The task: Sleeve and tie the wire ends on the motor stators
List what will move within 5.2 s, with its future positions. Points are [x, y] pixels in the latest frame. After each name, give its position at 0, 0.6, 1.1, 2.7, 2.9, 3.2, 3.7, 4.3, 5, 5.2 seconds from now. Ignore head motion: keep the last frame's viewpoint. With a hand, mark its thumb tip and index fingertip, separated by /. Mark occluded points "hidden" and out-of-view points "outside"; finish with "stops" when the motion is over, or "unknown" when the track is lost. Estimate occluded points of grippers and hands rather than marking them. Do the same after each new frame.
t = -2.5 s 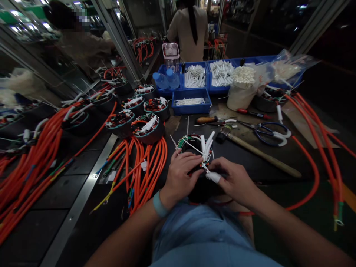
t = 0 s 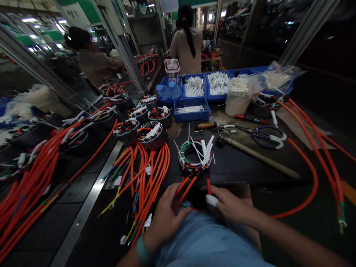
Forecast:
motor stator with orange cables: [194, 157] [185, 161] [186, 158] hidden [185, 157] [185, 156] [185, 160] stops
white insulating sleeve: hidden hidden hidden hidden hidden [201, 96] [202, 162] [197, 178] [191, 170] [193, 168]
left hand: [189, 212]/[184, 188] [158, 190]/[162, 171] [194, 173]/[197, 164] unknown
right hand: [208, 202]/[206, 205] [199, 191]/[191, 192] [199, 154]/[194, 157] [205, 91]/[208, 90] [212, 87]/[214, 92] [208, 99]/[206, 97] [208, 159]/[203, 159] [207, 181]/[200, 178] [201, 175]/[189, 172] [209, 162]/[196, 156]

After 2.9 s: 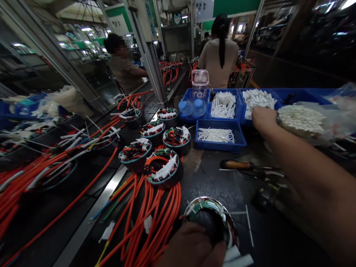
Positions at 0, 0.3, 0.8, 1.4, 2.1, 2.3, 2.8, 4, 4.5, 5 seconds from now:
motor stator with orange cables: [209, 226] [212, 233] [212, 241] [212, 237] [211, 244] [211, 240] [210, 245] [214, 243] [215, 245] [216, 250]
white insulating sleeve: hidden [245, 132] outside outside outside [224, 266] hidden hidden hidden hidden
left hand: [218, 261]/[224, 249] outside/[230, 250] outside/[228, 254] outside/[225, 255] outside/[234, 266] outside outside outside outside outside
right hand: [252, 111]/[253, 116] [258, 139]/[253, 134] outside outside outside [258, 266]/[230, 237] [233, 261]/[234, 266] [237, 248]/[238, 248] [258, 256]/[236, 254] outside/[235, 264]

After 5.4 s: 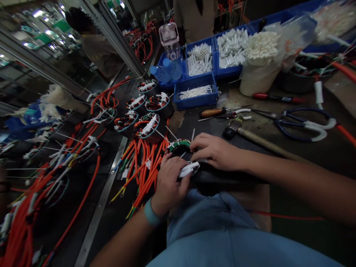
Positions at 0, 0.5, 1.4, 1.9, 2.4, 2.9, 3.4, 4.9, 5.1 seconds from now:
white zip tie: hidden hidden hidden hidden hidden hidden [211, 192] [193, 164] [199, 170]
left hand: [188, 173]/[191, 167] [188, 171]/[191, 168] [189, 176]/[192, 167] [190, 172]/[191, 159] [187, 170]/[190, 160] [190, 171]/[192, 158] [191, 171]/[192, 158] [190, 173]/[197, 163] [190, 174]/[196, 163]
right hand: [197, 158]/[193, 163] [197, 166]/[192, 166] [201, 161]/[192, 161] [197, 170]/[191, 161] [258, 64]/[256, 59] unknown

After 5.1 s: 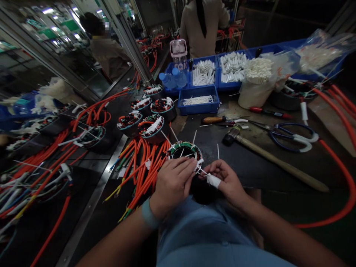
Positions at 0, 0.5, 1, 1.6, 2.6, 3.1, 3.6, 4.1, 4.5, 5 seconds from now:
motor stator with orange cables: [185, 160] [185, 160] [184, 159] [182, 158] [183, 156] [183, 155] [182, 156] [180, 154] [182, 154] [183, 150]
wooden-handled mallet: [265, 155] [265, 155] [265, 155] [265, 155] [263, 150] [225, 181] [283, 165] [226, 163] [242, 158] [256, 151]
left hand: [193, 173]/[199, 164] [193, 173]/[200, 163] [192, 172]/[196, 162] [193, 173]/[188, 172] [192, 168]/[191, 155] [191, 175]/[192, 161] [192, 169]/[188, 162] [192, 167]/[187, 166] [191, 169]/[191, 160] [186, 164]/[192, 154]
right hand: [206, 179]/[212, 172] [203, 179]/[210, 172] [198, 176]/[205, 178] [193, 162]/[189, 165] [250, 147]/[249, 137] [218, 184]/[214, 172] [231, 171]/[227, 162] [228, 168]/[220, 163] [228, 160]/[224, 158] [267, 82]/[266, 74]

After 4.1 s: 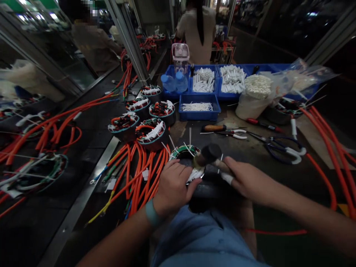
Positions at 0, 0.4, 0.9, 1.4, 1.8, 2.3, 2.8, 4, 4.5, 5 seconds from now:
motor stator with orange cables: [186, 164] [189, 165] [191, 161] [192, 166] [192, 167] [192, 167] [191, 167] [188, 165] [191, 163] [194, 161]
wooden-handled mallet: [234, 174] [248, 169] [258, 160] stops
white zip tie: hidden hidden hidden [234, 157] [217, 200] [201, 178] [200, 172] hidden hidden hidden
left hand: [201, 180]/[194, 177] [201, 181]/[199, 171] [195, 176]/[202, 165] [195, 181]/[198, 162] [196, 181]/[197, 163] [198, 179]/[200, 161] [199, 181]/[205, 173] [200, 186]/[195, 170] [206, 172]/[198, 174] [204, 170]/[204, 160]
right hand: [237, 180]/[228, 174] [234, 171]/[229, 168] [268, 97]/[267, 89] [258, 191]/[249, 187] [252, 248]/[245, 244] [212, 189]/[208, 187] [204, 178]/[208, 177] [204, 159]/[196, 156] [208, 159]/[202, 163] [242, 119]/[234, 115]

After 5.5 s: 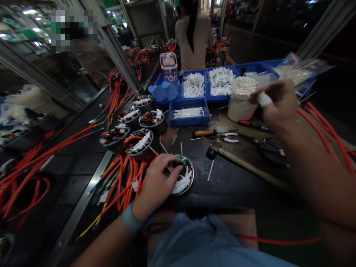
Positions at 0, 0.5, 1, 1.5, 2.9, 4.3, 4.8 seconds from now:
white zip tie: hidden [222, 197] [218, 176] [213, 187] [197, 174] hidden hidden
white zip tie: hidden [217, 208] [189, 241] stops
left hand: [180, 167]/[180, 165] [184, 167]/[187, 165] [181, 169]/[184, 168] [181, 174]/[187, 175] [193, 174]/[195, 174] [193, 191]/[182, 181] [192, 190]/[183, 183]
right hand: [256, 101]/[258, 98] [232, 235]/[223, 237] [250, 207]/[237, 203] [244, 203]/[241, 202] [196, 182]/[201, 174] [189, 173]/[182, 170] [179, 171]/[187, 176]

